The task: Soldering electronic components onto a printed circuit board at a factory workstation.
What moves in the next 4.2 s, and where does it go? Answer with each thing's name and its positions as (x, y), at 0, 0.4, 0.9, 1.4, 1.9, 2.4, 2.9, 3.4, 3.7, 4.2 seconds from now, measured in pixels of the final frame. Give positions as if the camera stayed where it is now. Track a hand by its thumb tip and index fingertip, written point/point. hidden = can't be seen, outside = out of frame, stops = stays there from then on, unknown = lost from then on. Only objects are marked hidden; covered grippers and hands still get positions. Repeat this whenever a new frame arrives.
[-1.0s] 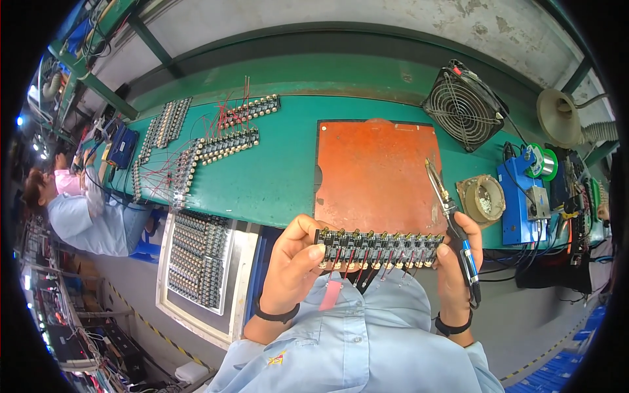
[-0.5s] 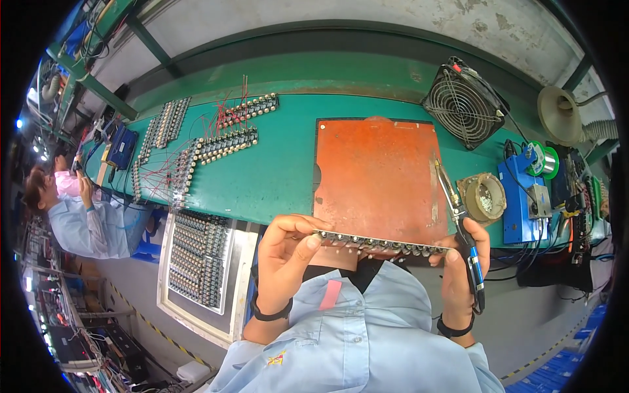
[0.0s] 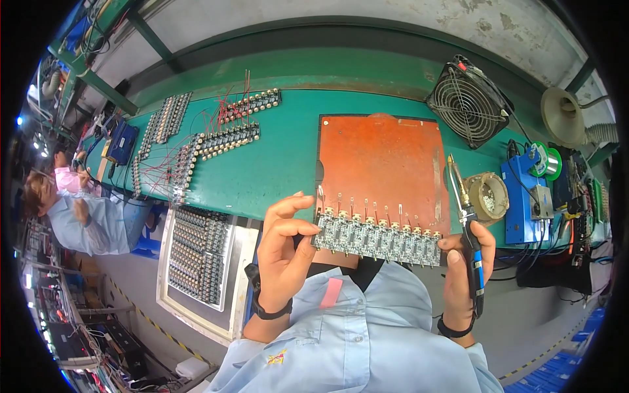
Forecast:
circuit board strip with red wires: (377, 242) (376, 239) (382, 243) (386, 249) (382, 246) (386, 243) (377, 249) (383, 249) (382, 253) (380, 255)
left hand: (314, 237)/(314, 230) (314, 240)/(313, 235) (318, 241)/(313, 233) (324, 248)/(320, 236) (320, 243)/(317, 234) (321, 244)/(314, 234) (311, 258)/(315, 251) (318, 255)/(315, 246) stops

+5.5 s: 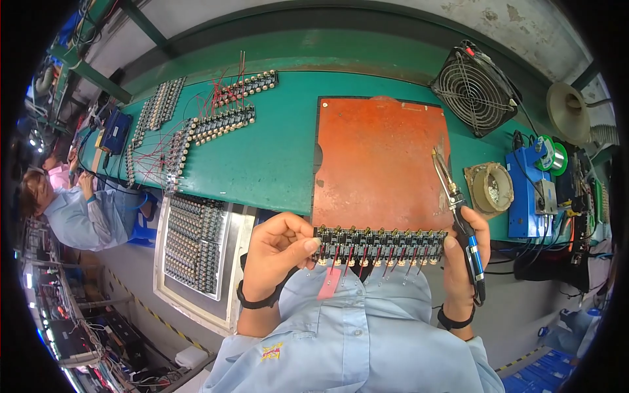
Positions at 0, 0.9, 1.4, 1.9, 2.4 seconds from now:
circuit board strip with red wires: (380, 246) (377, 245) (375, 245) (376, 243) (356, 178)
left hand: (314, 241)/(310, 235) (311, 233)/(307, 232) (311, 233)/(306, 231) (312, 224)/(308, 224) (331, 117)/(333, 124)
right hand: (448, 239)/(463, 209) (444, 245)/(458, 211) (442, 246)/(457, 212) (442, 245)/(456, 212) (460, 244)/(472, 216)

